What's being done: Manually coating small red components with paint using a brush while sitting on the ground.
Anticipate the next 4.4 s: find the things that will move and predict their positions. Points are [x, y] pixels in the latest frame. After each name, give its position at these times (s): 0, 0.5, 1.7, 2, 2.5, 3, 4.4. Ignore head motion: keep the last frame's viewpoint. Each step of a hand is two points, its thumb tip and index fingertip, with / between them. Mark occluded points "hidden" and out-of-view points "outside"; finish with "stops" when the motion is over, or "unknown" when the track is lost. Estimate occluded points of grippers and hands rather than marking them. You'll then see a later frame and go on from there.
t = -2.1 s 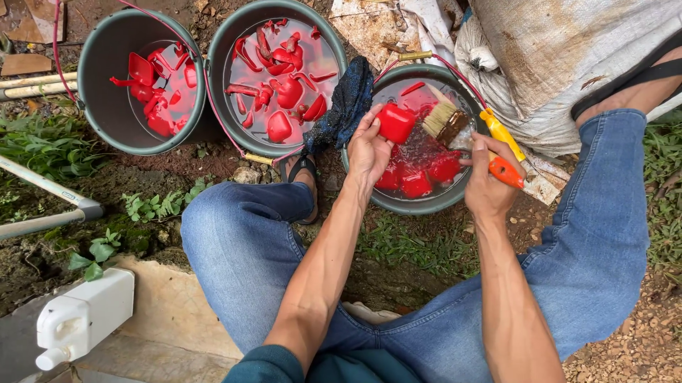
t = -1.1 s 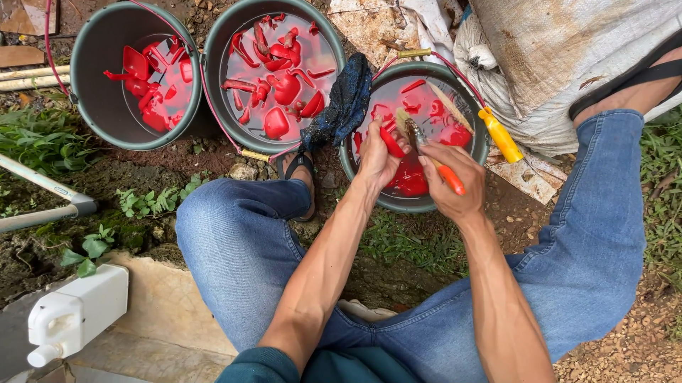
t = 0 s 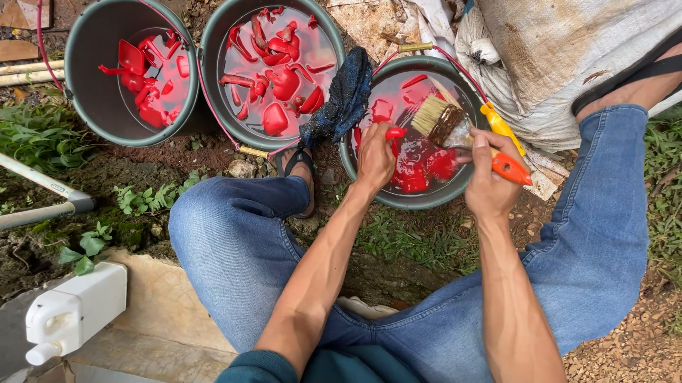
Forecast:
paintbrush with orange handle: [467, 138] [431, 154] [461, 135] [465, 133] [433, 153] [430, 146] [428, 152]
red plastic cup-shaped part with stem: [394, 135] [394, 137] [384, 113] [376, 110] [381, 118] [378, 108] [374, 115]
left hand: [382, 137]/[403, 130] [380, 134]/[394, 128] [390, 134]/[396, 135] [391, 123]/[389, 121] [395, 122]/[388, 138] [385, 108]/[396, 118] [363, 102]/[380, 109]
right hand: [479, 138]/[473, 130] [434, 155]/[427, 151] [469, 141]/[462, 129] [473, 137]/[466, 130] [433, 156]/[432, 152] [433, 154]/[427, 147] [431, 158]/[424, 155]

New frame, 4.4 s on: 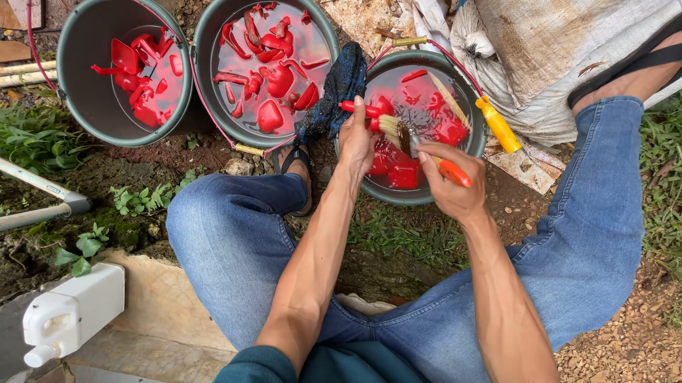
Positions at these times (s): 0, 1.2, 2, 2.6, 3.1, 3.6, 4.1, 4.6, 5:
paintbrush with orange handle: [422, 149] [446, 138] [429, 144] [462, 134] [442, 144] [451, 142] [460, 139] [451, 144] [453, 142]
red plastic cup-shaped part with stem: [369, 114] [379, 120] [372, 125] [380, 125] [378, 127] [385, 123] [385, 132] [393, 132] [390, 138]
left hand: [357, 101]/[374, 107] [355, 95]/[371, 100] [368, 108]/[377, 106] [366, 113]/[378, 108] [374, 115]/[383, 112] [381, 115]/[387, 106] [386, 115]/[391, 109] [390, 117]/[392, 113] [389, 121]/[395, 115]
right hand: [425, 155]/[417, 152] [454, 143]/[447, 133] [436, 152]/[428, 142] [471, 139]/[462, 128] [453, 143]/[445, 137] [459, 141]/[452, 134] [479, 141]/[470, 134] [461, 145]/[456, 140] [469, 145]/[459, 139]

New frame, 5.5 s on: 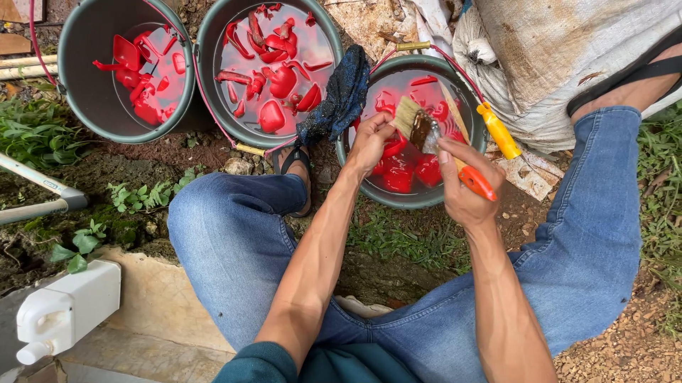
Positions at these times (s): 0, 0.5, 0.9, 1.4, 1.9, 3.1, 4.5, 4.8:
paintbrush with orange handle: [439, 144] [459, 131] [453, 134] [458, 130] [465, 127] [462, 132] [447, 145] [453, 142]
red plastic cup-shaped part with stem: [395, 143] [400, 135] [400, 137] [396, 133] [400, 126] [391, 115] [383, 124] [383, 126]
left hand: [394, 123]/[401, 125] [398, 133]/[405, 138] [399, 136]/[405, 142] [407, 144]/[406, 147] [411, 137]/[418, 136] [369, 103]/[381, 94] [376, 107]/[386, 97] [375, 107]/[377, 95]
right hand: [446, 152]/[437, 143] [465, 140]/[459, 130] [457, 142]/[454, 131] [471, 138]/[463, 123] [474, 135]/[468, 125] [471, 142]/[463, 133] [455, 149]/[448, 143] [463, 147]/[456, 139]

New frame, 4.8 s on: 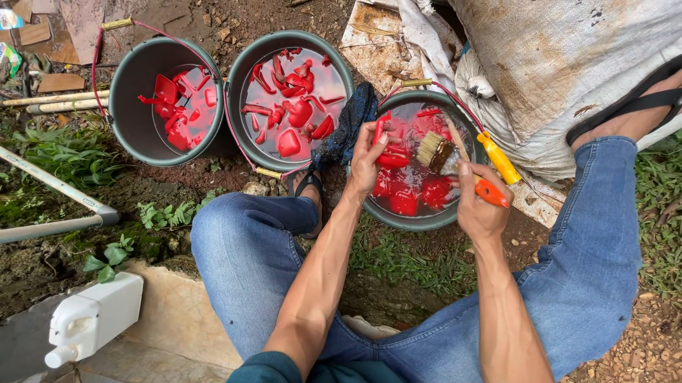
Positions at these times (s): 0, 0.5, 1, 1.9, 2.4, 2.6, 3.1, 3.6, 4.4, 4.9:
paintbrush with orange handle: [456, 167] [463, 151] [444, 159] [445, 162] [448, 163] [424, 176] [442, 164] [450, 169] [464, 160] [452, 163]
red plastic cup-shaped part with stem: [391, 152] [394, 144] [399, 170] [388, 169] [391, 168] [389, 171] [390, 168] [396, 148] [401, 142] [395, 141]
left hand: [383, 135]/[385, 125] [398, 140]/[408, 124] [400, 145]/[411, 127] [388, 140]/[400, 139] [387, 140]/[403, 138] [388, 141]/[405, 135] [386, 140]/[402, 148] [381, 136]/[390, 136] stops
right hand: [465, 171]/[459, 164] [470, 165]/[465, 152] [441, 172]/[438, 165] [450, 174]/[442, 170] [445, 172]/[440, 167] [426, 187]/[420, 185] [442, 175]/[438, 170] [452, 174]/[446, 168] [470, 171]/[462, 163] [454, 172]/[449, 166]

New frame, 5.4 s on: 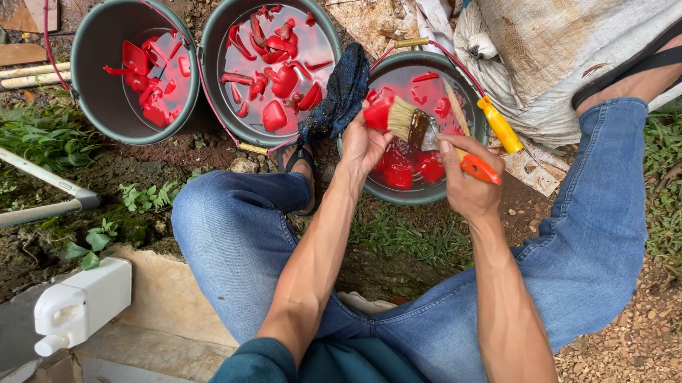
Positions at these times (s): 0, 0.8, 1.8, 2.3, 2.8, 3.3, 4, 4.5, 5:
paintbrush with orange handle: [437, 139] [441, 142] [440, 143] [421, 159] [443, 135] [440, 142] [426, 150] [415, 166] [432, 144]
red plastic cup-shaped part with stem: [378, 115] [391, 126] [387, 122] [388, 119] [388, 120] [389, 123] [400, 136] [392, 127] [386, 125]
left hand: [367, 102]/[377, 95] [373, 101]/[406, 101] [357, 99]/[381, 127] [361, 98]/[385, 130] [361, 100]/[400, 115] [366, 96]/[396, 108] [387, 102]/[407, 118] [373, 95]/[399, 109] [363, 97]/[389, 110]
right hand: [446, 144]/[440, 139] [450, 144]/[444, 139] [449, 144]/[444, 140] [427, 156]/[419, 157] [448, 145]/[443, 136] [445, 156]/[441, 149] [428, 155]/[422, 150] [415, 173]/[412, 171] [436, 155]/[429, 149]

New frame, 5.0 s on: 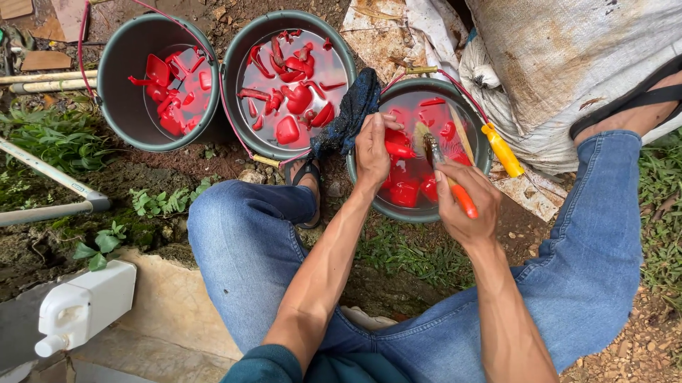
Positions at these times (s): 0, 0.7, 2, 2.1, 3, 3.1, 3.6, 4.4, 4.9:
paintbrush with orange handle: [440, 165] [456, 171] [573, 65] [584, 117] [508, 176] [504, 177] [474, 178] [470, 187] [472, 187]
left hand: [378, 118]/[400, 131] [392, 126]/[396, 140] outside [485, 34]/[488, 26] [429, 163]/[429, 156] [427, 168]/[427, 161] [437, 179]/[437, 167] [430, 186]/[425, 179] [420, 185]/[420, 186]
right hand: [443, 176]/[438, 170] [457, 171]/[453, 167] [595, 65]/[583, 60] [613, 119]/[605, 113] [514, 184]/[514, 176] [506, 188]/[505, 179] [480, 181]/[475, 176] [485, 186]/[478, 182] [488, 188]/[481, 180]

